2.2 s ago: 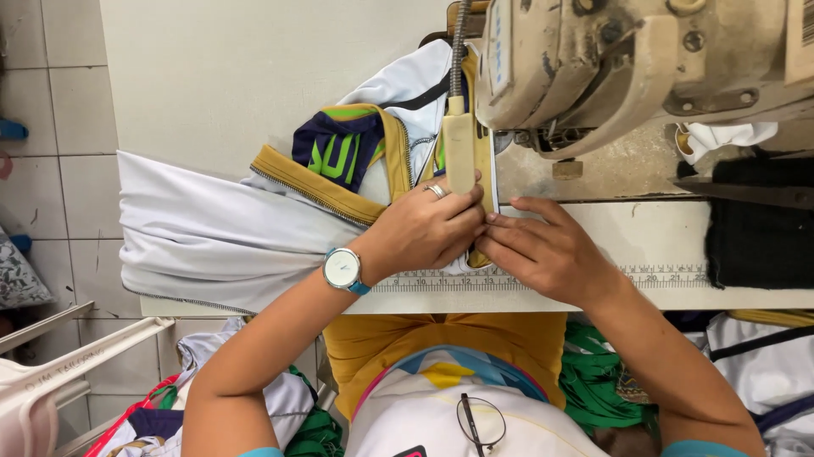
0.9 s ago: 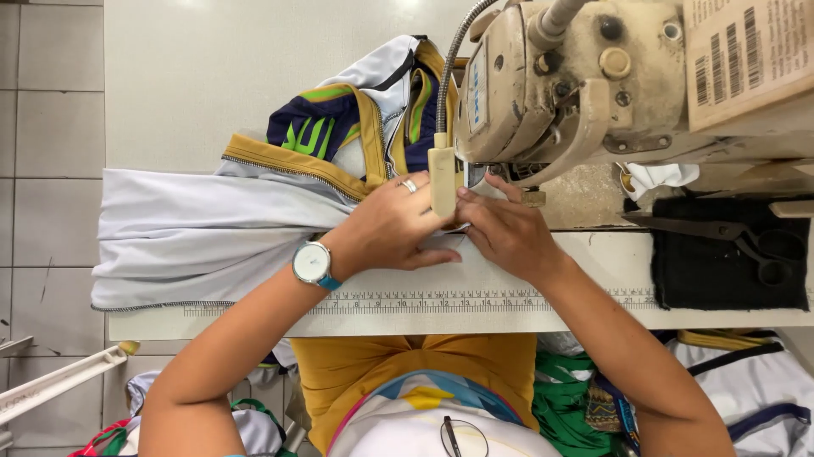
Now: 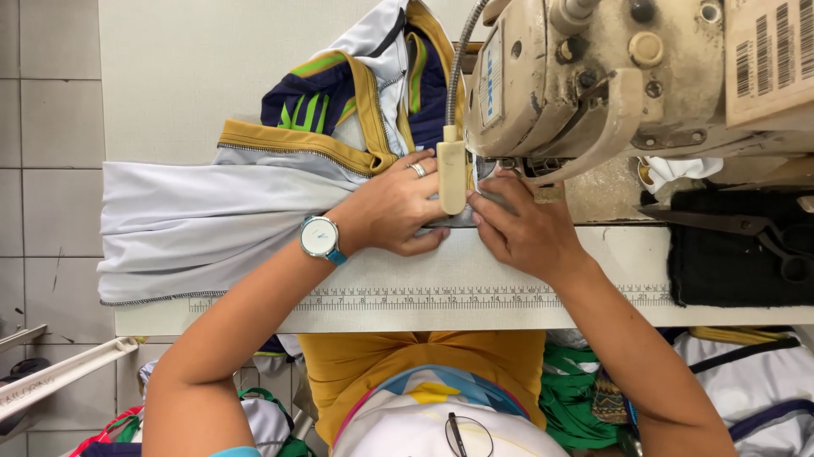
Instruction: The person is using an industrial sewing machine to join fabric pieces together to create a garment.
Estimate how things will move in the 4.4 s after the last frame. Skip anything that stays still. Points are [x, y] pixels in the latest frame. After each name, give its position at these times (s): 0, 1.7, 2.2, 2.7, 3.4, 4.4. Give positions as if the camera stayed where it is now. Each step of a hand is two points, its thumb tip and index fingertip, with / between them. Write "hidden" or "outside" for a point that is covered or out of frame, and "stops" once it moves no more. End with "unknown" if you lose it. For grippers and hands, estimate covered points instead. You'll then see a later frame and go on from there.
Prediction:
white jersey with navy panels and gold trim: [290, 178] [253, 162] [239, 154] [226, 165] [229, 187] [237, 194]
left hand: [452, 231]/[459, 204] [441, 150]/[440, 103] [414, 123]/[411, 88] [394, 129]/[392, 93] [407, 175]/[395, 167] [404, 154]/[382, 155]

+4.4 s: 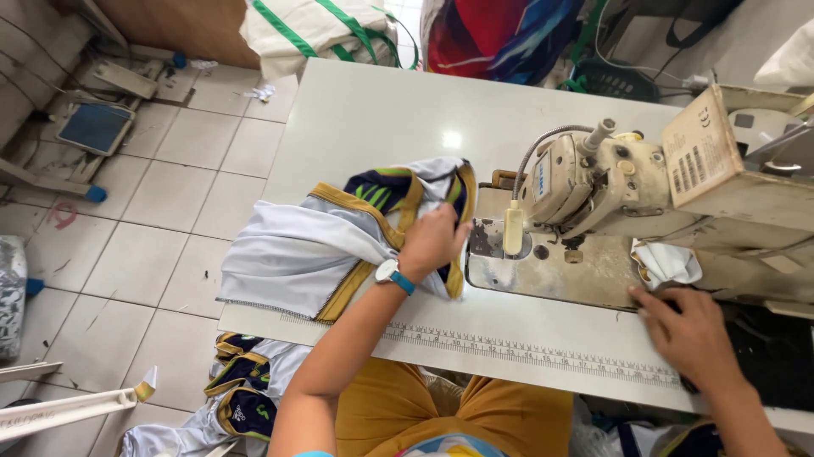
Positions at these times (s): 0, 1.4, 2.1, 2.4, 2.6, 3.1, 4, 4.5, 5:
white jersey with navy panels and gold trim: [350, 235] outside [477, 342] [474, 343] [474, 347] [408, 392] hidden hidden hidden
left hand: [471, 225]/[453, 227] outside [481, 328]/[478, 314] [478, 357]/[486, 349] [488, 359]/[488, 331] [370, 398]/[396, 375] outside outside outside
right hand: [647, 320]/[630, 290] outside [519, 302]/[526, 303] [524, 302]/[529, 307] [524, 300]/[529, 309] [582, 293]/[579, 289] outside outside outside

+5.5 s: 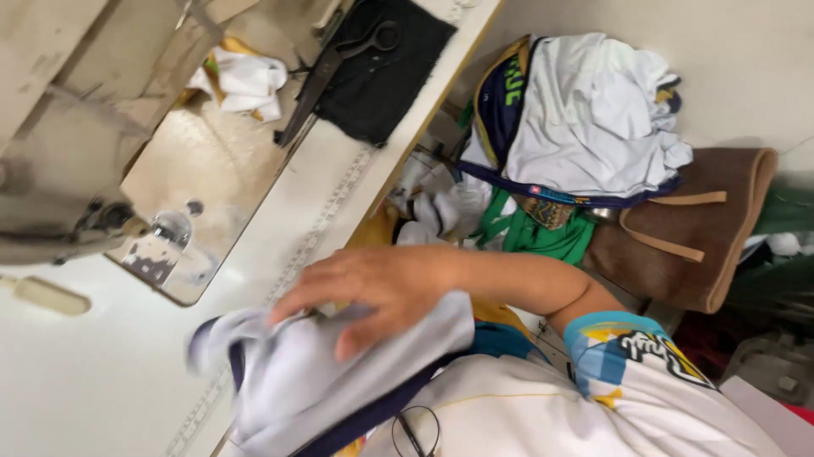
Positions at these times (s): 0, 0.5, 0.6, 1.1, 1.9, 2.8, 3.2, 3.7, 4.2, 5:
white jersey with navy panels, gold trim and black binding: [337, 374] [125, 394] [141, 366] [134, 383] [130, 418] [133, 400] [107, 398] [135, 379] [123, 393] [135, 388]
large black scissors: [331, 63] [331, 63] [331, 63] [331, 63] [331, 63] [331, 63] [331, 63] [331, 63] [323, 54] [238, 166]
left hand: [189, 253]/[215, 193] outside outside [166, 355]/[164, 346] outside [183, 283]/[177, 303] [81, 299]/[101, 328] [177, 295]/[184, 289] [181, 288]/[140, 283] [201, 289]/[133, 266]
right hand: [341, 357]/[275, 327] [277, 320]/[246, 299] [268, 298]/[248, 295] [237, 290]/[231, 277] [182, 396]/[172, 412] [268, 324]/[227, 318] [249, 324]/[231, 315] [294, 178]/[259, 166] [287, 104]/[276, 115] [188, 275]/[203, 253]

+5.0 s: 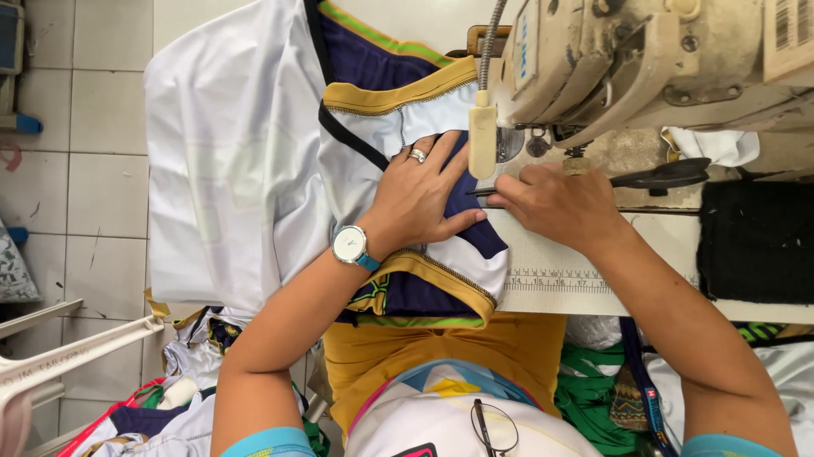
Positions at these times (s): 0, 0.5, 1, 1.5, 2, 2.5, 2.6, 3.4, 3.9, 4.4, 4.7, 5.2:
white jersey with navy panels, gold trim and black binding: [312, 171] [314, 171] [310, 161] [326, 164] [315, 168] [315, 168] [315, 168] [315, 168] [335, 174] [319, 209] stops
large black scissors: [630, 180] [632, 180] [707, 210] outside [781, 222] stops
gold and white collar strip with green stripe: hidden hidden [723, 147] [723, 147] [697, 175] [535, 307] [552, 331] [410, 252] [426, 237] [457, 273] [461, 271] [464, 262]
left hand: [484, 212]/[476, 139] [484, 213]/[473, 140] [493, 210]/[479, 143] [547, 250]/[525, 236] [544, 253]/[561, 237] [532, 291]/[550, 278] [543, 344]/[568, 334] [403, 222]/[405, 217] [478, 177]/[476, 166] [461, 201]/[453, 199] [468, 177]/[467, 179] [476, 164]/[474, 177]
right hand: [496, 196]/[523, 196] [494, 193]/[523, 196] [559, 200]/[586, 203] [719, 203]/[734, 187] [635, 255]/[629, 248] [605, 322]/[600, 305] [559, 344]/[597, 277] [453, 266]/[465, 230] [460, 219]/[467, 223] [485, 245]/[478, 241] [501, 243]/[482, 228] [501, 238]/[488, 215]

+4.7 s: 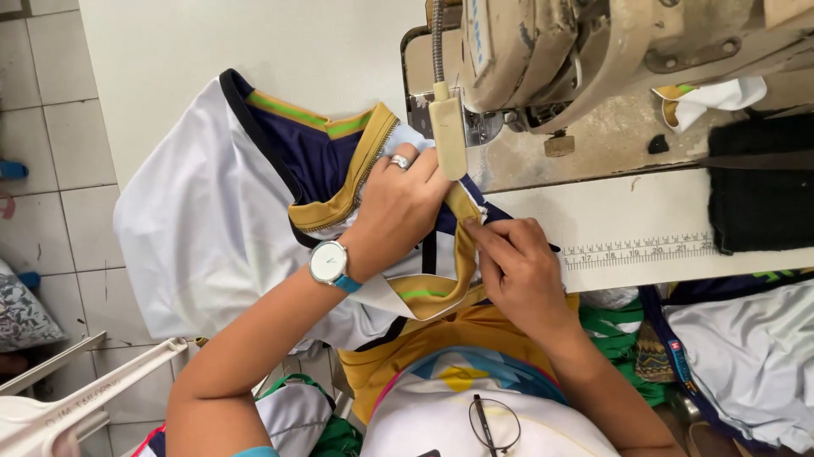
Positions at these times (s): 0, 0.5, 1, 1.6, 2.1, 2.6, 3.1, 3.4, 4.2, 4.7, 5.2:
white jersey with navy panels, gold trim and black binding: [299, 222] [299, 217] [295, 215] [300, 204] [310, 192] [312, 197] [311, 194] [311, 189] [318, 191] [314, 188] [314, 184]
gold and white collar strip with green stripe: [452, 273] [453, 262] [453, 259] [441, 236] [426, 207] [420, 210] [389, 169] [395, 165] [389, 156] [390, 150] [384, 136]
left hand: [444, 172]/[444, 173] [450, 157]/[450, 169] [463, 152]/[450, 149] [474, 130]/[453, 110] [458, 73]/[463, 69] [477, 90]/[464, 72] [471, 154]/[458, 157] [474, 146]/[467, 144] [469, 174]/[463, 165] [466, 168]/[462, 161] [468, 158]/[463, 145]
right hand: [489, 237]/[467, 224] [489, 231]/[472, 209] [475, 240]/[468, 216] [486, 218]/[472, 192] [481, 186]/[471, 153] [474, 194]/[465, 155] [498, 191]/[491, 175] [498, 196]/[493, 178] [515, 131]/[513, 126] [507, 131]/[506, 127] [515, 122]/[516, 120]

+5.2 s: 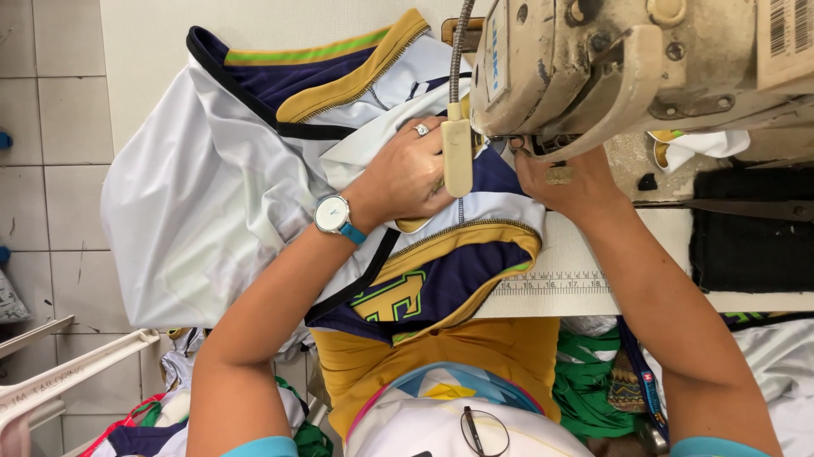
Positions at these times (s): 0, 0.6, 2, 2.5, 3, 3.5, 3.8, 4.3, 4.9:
white jersey with navy panels, gold trim and black binding: [312, 188] [311, 192] [301, 187] [299, 185] [300, 191] [297, 210] [307, 197] [318, 194] [291, 106]
gold and white collar strip with green stripe: [388, 150] [387, 139] [380, 138] [381, 136] [376, 133] [390, 184] [390, 184] [390, 184] [407, 118]
left hand: [466, 179]/[462, 166] [468, 170]/[456, 165] [460, 168]/[463, 158] [459, 169]/[462, 161] [458, 170]/[462, 160] outside outside [281, 241]/[237, 198] [444, 132]/[432, 137]
right hand: [514, 149]/[514, 148] [623, 241]/[585, 189] unknown

